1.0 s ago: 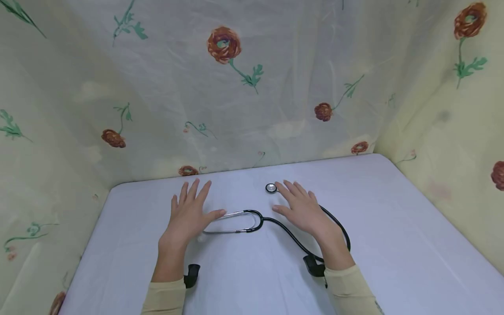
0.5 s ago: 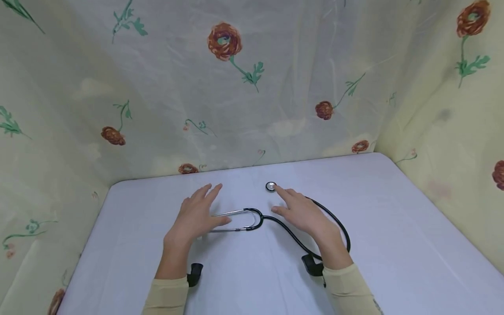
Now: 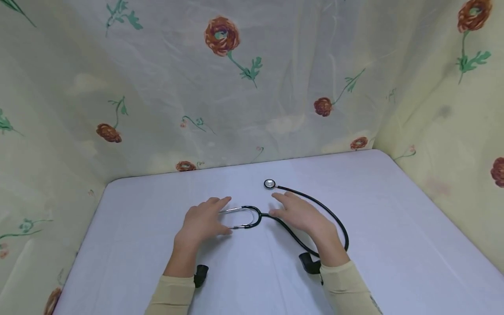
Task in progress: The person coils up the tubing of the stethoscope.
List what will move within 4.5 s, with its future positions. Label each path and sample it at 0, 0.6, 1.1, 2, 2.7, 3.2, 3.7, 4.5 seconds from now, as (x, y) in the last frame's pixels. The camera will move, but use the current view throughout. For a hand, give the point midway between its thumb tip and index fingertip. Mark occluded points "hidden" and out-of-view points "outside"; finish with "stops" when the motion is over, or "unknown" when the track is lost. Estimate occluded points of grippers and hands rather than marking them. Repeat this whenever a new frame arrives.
black stethoscope: (261, 214) (261, 214) (262, 215) (261, 211) (261, 206) (260, 201) (262, 199) (268, 205)
left hand: (242, 211) (239, 218) (240, 218) (242, 218) (243, 214) (243, 212) (246, 212) (258, 219)
right hand: (280, 200) (283, 215) (289, 219) (289, 209) (289, 205) (288, 197) (286, 190) unknown

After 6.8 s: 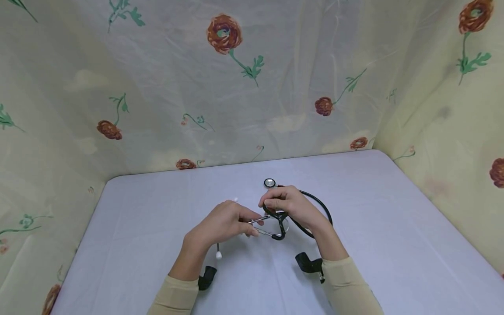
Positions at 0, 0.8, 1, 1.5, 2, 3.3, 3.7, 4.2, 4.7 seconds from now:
black stethoscope: (280, 216) (278, 209) (278, 208) (273, 201) (270, 195) (256, 185) (249, 181) stops
left hand: (271, 224) (271, 218) (269, 217) (266, 209) (263, 204) (253, 196) (247, 193) stops
right hand: (271, 201) (271, 202) (273, 200) (269, 202) (269, 206) (264, 211) (263, 217) (264, 222) (265, 228)

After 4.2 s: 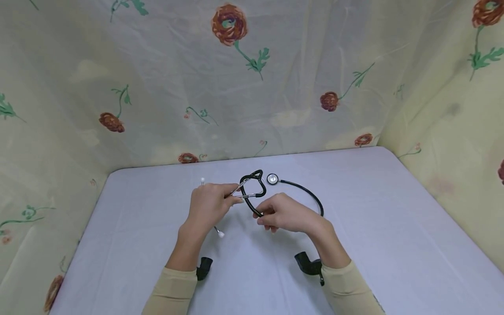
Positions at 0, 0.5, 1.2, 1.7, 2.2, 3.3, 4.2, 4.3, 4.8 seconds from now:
black stethoscope: (255, 179) (253, 178) (253, 179) (259, 189) (263, 202) (283, 208) (282, 208) (280, 207) (275, 196)
left hand: (251, 194) (250, 192) (251, 194) (256, 204) (263, 210) (274, 223) (276, 221) (274, 219) (268, 210)
right hand: (267, 218) (268, 224) (268, 216) (267, 209) (270, 201) (283, 194) stops

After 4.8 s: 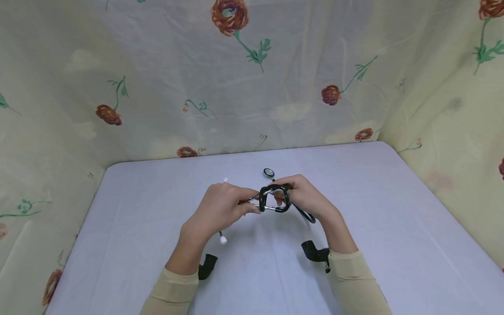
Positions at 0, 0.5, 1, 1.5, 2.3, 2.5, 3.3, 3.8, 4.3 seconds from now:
black stethoscope: (275, 192) (270, 188) (262, 178) (253, 173) (255, 176) (256, 179) (266, 195) (273, 206) (285, 211)
left hand: (268, 206) (266, 204) (258, 195) (253, 188) (253, 191) (255, 193) (262, 207) (271, 213) (278, 220)
right hand: (280, 191) (275, 194) (270, 194) (268, 202) (272, 213) (273, 211) (281, 214) (279, 202) (284, 193)

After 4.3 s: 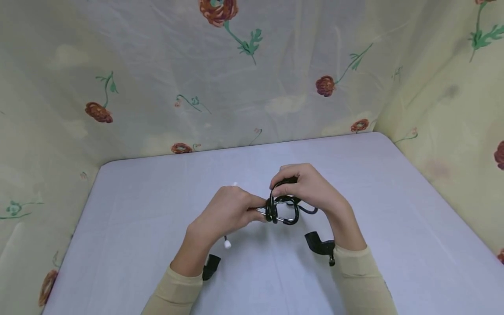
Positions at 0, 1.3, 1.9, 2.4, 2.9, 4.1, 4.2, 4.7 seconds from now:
black stethoscope: (280, 206) (268, 180) (242, 162) (241, 163) (240, 165) (271, 197) (272, 197) (278, 199)
left hand: (273, 215) (266, 194) (246, 177) (244, 179) (242, 180) (267, 204) (269, 205) (275, 205)
right hand: (279, 188) (276, 182) (266, 185) (266, 190) (269, 196) (278, 181) (280, 180) (284, 176)

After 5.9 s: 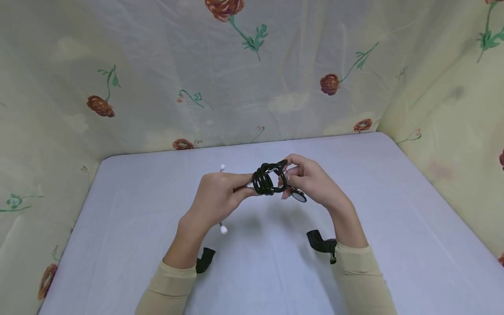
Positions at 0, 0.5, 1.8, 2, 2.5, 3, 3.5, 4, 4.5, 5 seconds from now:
black stethoscope: (269, 178) (257, 164) (257, 161) (255, 159) (257, 160) (259, 161) (254, 156) (257, 159) stops
left hand: (267, 186) (259, 175) stops
right hand: (291, 175) (278, 179) unknown

